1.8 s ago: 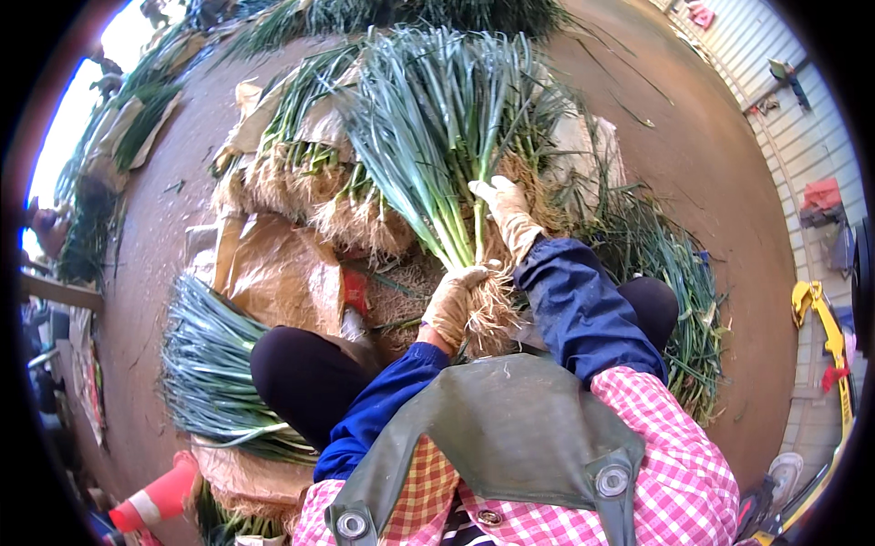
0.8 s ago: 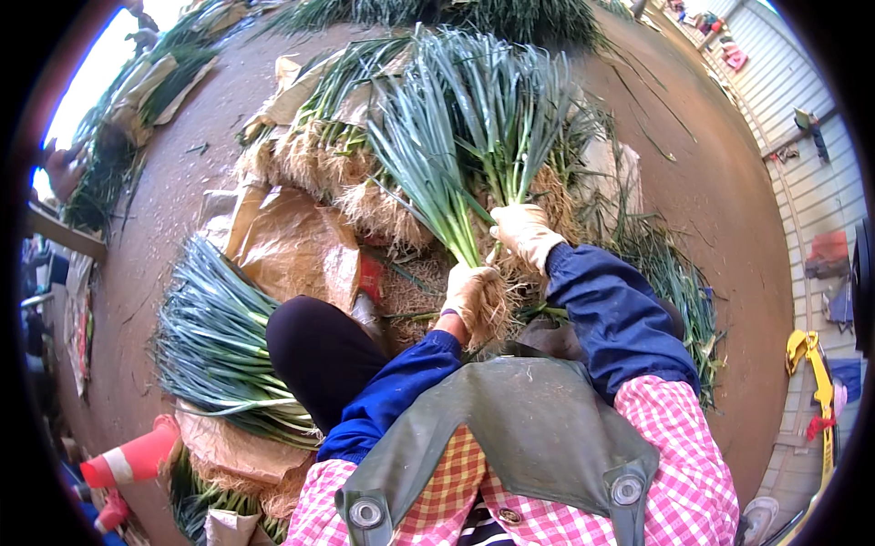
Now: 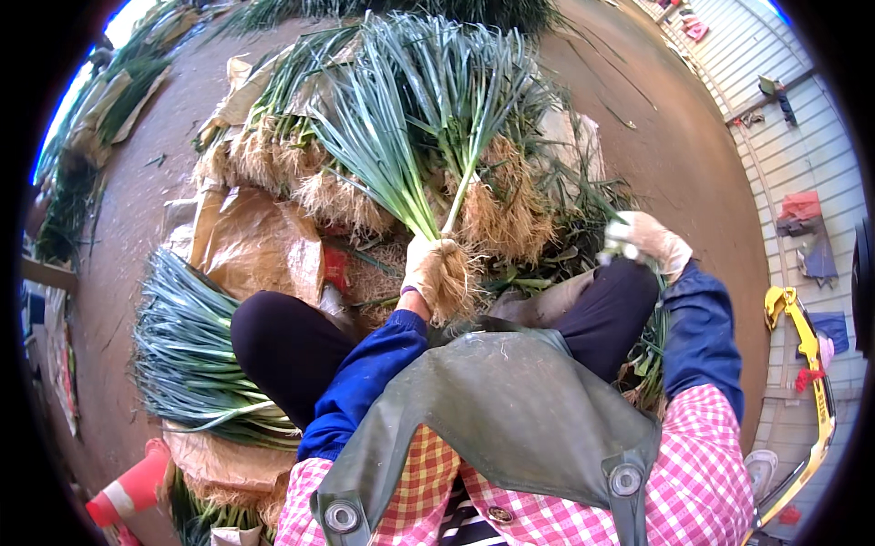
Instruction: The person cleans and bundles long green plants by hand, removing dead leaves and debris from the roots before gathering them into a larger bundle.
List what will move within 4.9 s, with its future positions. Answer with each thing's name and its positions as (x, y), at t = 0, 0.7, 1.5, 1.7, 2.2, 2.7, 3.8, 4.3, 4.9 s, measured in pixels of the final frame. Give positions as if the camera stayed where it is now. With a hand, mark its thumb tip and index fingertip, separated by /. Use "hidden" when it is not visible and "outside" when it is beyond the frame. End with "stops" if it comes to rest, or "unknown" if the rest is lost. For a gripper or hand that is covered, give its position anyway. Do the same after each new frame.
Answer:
bunch of long green garlic stalks: (399, 188) (412, 186) (402, 176) (395, 180) (400, 194) (431, 176) (418, 187) (407, 186) (422, 185)
single green stalk with roots: hidden hidden (489, 123) (478, 135) (447, 176) hidden hidden hidden hidden
left hand: (448, 245)/(448, 236) (446, 233)/(454, 229) (458, 237)/(463, 234) (453, 234)/(459, 229) (448, 243)/(449, 242) (471, 229)/(490, 218) (458, 233)/(470, 222) (452, 233)/(462, 226) (477, 238)/(481, 239)
right hand: (611, 240)/(613, 246) (454, 243)/(462, 235) (484, 137)/(481, 141) (490, 167)/(487, 170) (477, 201)/(473, 220) (480, 164)/(457, 170) (468, 177)/(466, 193) (629, 212)/(615, 209) (464, 189)/(479, 187)

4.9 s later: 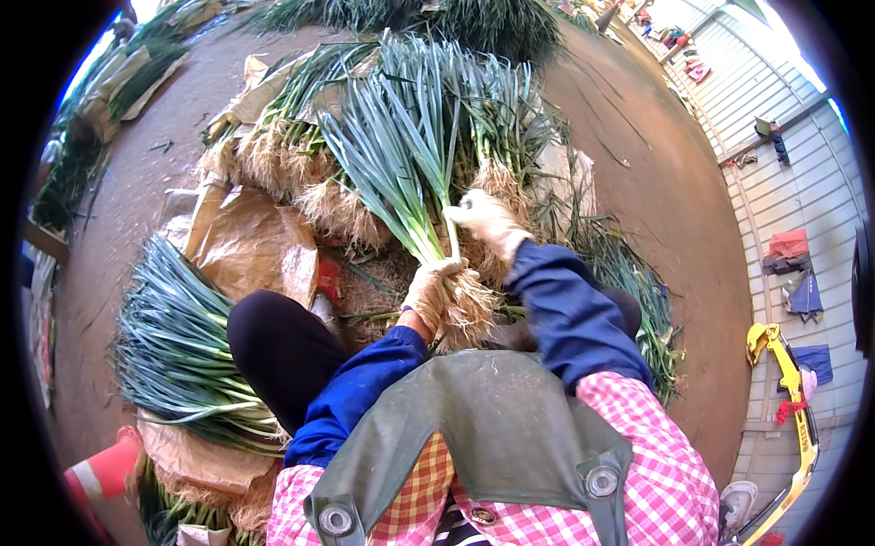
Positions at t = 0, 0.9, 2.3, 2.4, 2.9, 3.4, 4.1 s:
left hand: (460, 260)/(464, 261) (451, 262)/(459, 251) (437, 256)/(449, 245) (439, 257)/(448, 247) (435, 259)/(446, 249) (432, 249)/(444, 238) (437, 261)/(449, 253)
right hand: (451, 212)/(465, 210) (433, 195)/(446, 205) (429, 213)/(425, 223) (428, 213)/(428, 223) (445, 231)/(443, 237) (480, 261)/(477, 257) (447, 272)/(437, 268)

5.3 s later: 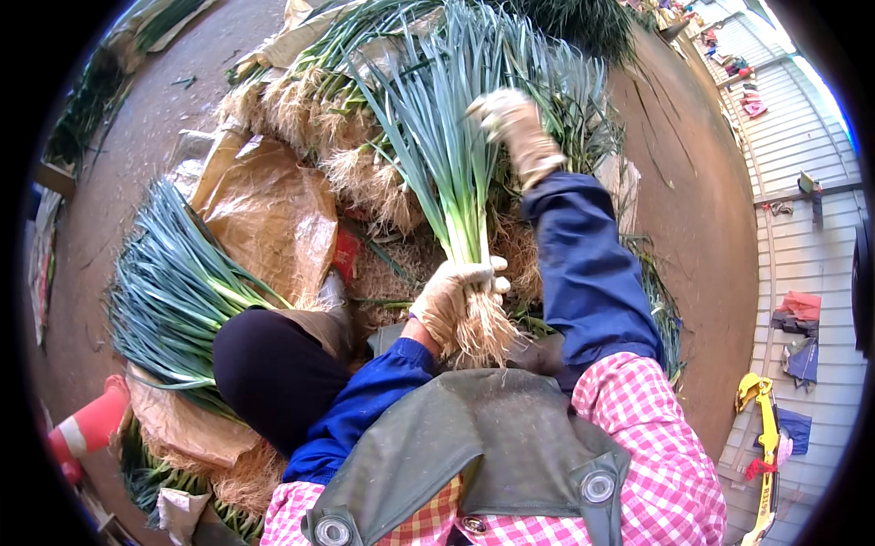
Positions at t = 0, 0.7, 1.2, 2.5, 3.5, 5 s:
bunch of long green garlic stalks: (451, 191) (406, 184) (394, 170) (424, 184) (427, 196) (420, 199)
single green stalk with roots: hidden (474, 192) (530, 111) (566, 165) (496, 169) (498, 179)
left hand: (495, 269)/(502, 259) (437, 241)/(455, 226) (421, 228)/(440, 203) (467, 244)/(481, 242) (469, 265)/(473, 259) (470, 257)/(471, 260)
right hand: (498, 114)/(498, 114) (469, 263)/(488, 269) (546, 166)/(529, 150) (547, 198)/(539, 206) (481, 179)/(492, 190) (676, 356)/(685, 348)

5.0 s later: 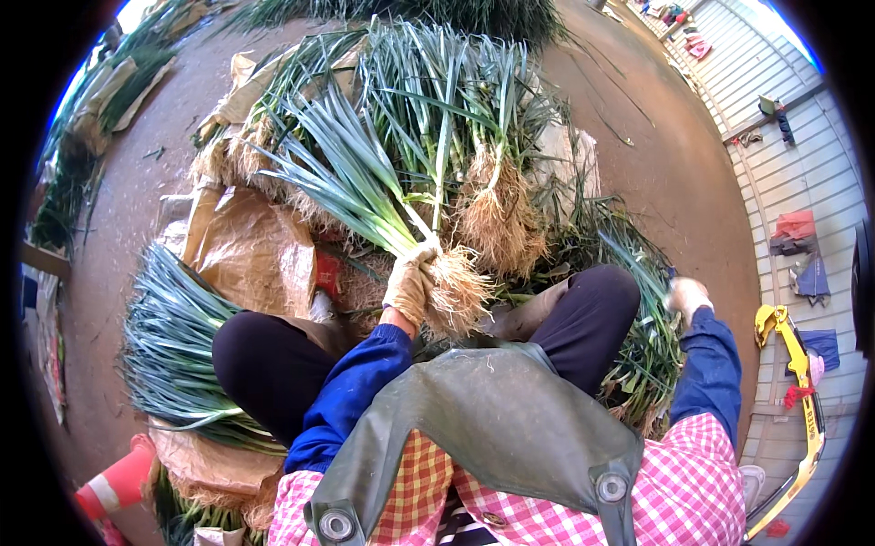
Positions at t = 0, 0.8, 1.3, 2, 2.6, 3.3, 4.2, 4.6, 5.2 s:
single green stalk with roots: (440, 171) (441, 175) (437, 166) (420, 175) (415, 170) (421, 167) hidden hidden hidden
left hand: (432, 245)/(434, 249) (429, 249)/(432, 251) (424, 244)/(425, 246) (433, 254)/(433, 250) (411, 246)/(420, 239) (408, 249)/(421, 241) (412, 249)/(427, 241) (411, 241)/(428, 223) (440, 246)/(454, 229)
right hand: (667, 297)/(674, 287) (457, 288)/(461, 296) (421, 218)/(418, 226) (418, 235)/(424, 226) (466, 223)/(460, 236) (421, 242)/(414, 241) (409, 159)/(398, 170) (415, 157)/(420, 164) (662, 262)/(665, 258)

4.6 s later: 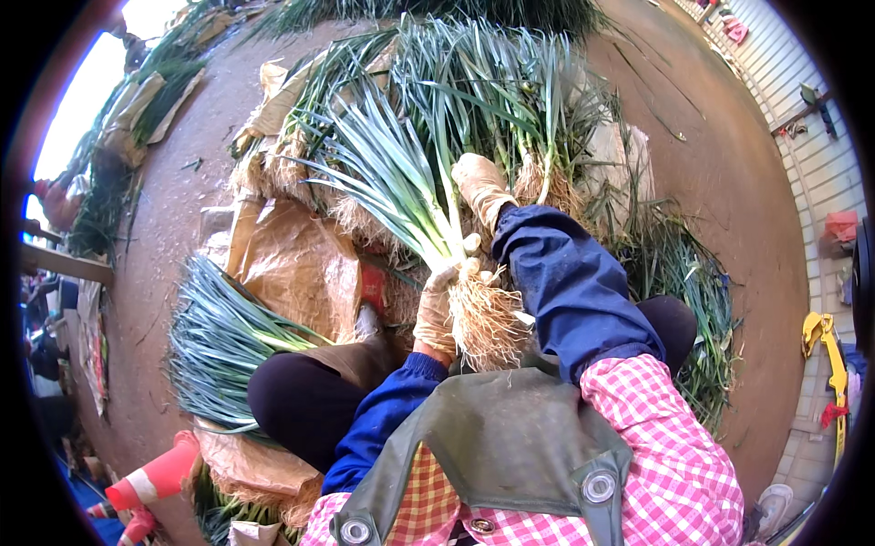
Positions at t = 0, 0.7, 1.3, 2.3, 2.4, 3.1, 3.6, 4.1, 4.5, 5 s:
bunch of long green garlic stalks: (417, 212) (426, 215) (441, 215) (430, 217) (441, 213) (433, 218) (439, 213) (432, 217) (438, 213) (385, 231)
left hand: (453, 266)/(471, 244) (483, 271)/(499, 250) (488, 268)/(494, 264) (472, 268)/(486, 253) (475, 268)/(488, 254) (473, 268)/(485, 256) (466, 262)/(480, 249) (475, 274)/(478, 271) (471, 273)/(473, 262) (325, 392)/(313, 376)
right hand: (457, 167)/(463, 173) (715, 277)/(718, 272) (513, 269)/(510, 254) (521, 220)/(513, 227) (526, 193)/(511, 199) (483, 221)/(495, 223) (572, 334)/(579, 327) (471, 241)/(466, 247) (463, 239)/(447, 240) (521, 125)/(470, 115)

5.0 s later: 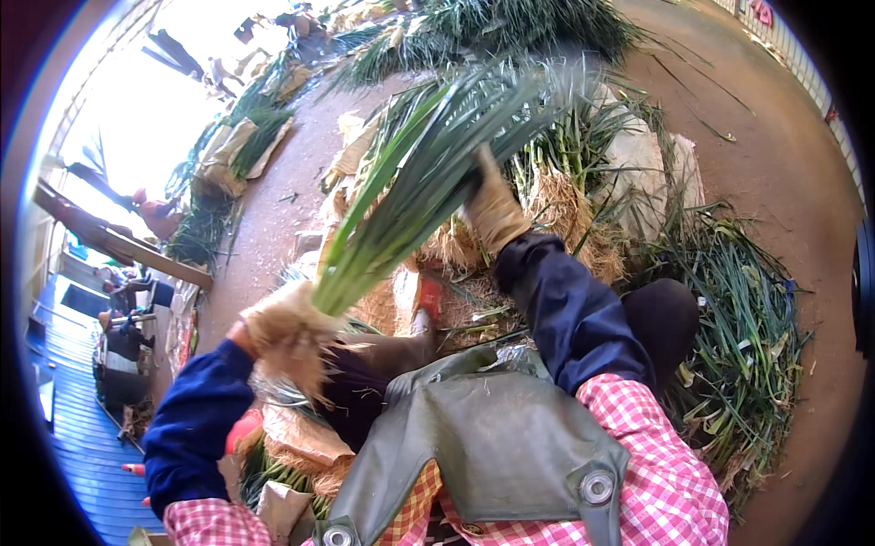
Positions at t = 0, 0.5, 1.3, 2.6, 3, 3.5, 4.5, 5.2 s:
bunch of long green garlic stalks: (390, 218) (296, 123) (270, 131) (389, 213) (443, 230) (469, 197) (205, 271) (333, 368)
left hand: (338, 320)/(335, 313) (121, 175)/(118, 169) (108, 138)/(114, 119) (319, 109)/(316, 70) (427, 177)/(439, 174) (443, 155)/(449, 151) (191, 174)/(177, 161) (359, 386)/(358, 367)
right hand: (493, 136)/(465, 137) (715, 140)/(698, 142) (542, 145)/(548, 155) (341, 168)/(347, 176) (433, 162)/(437, 173) (452, 124)/(454, 137) (127, 232)/(134, 226) (342, 296)/(334, 289)

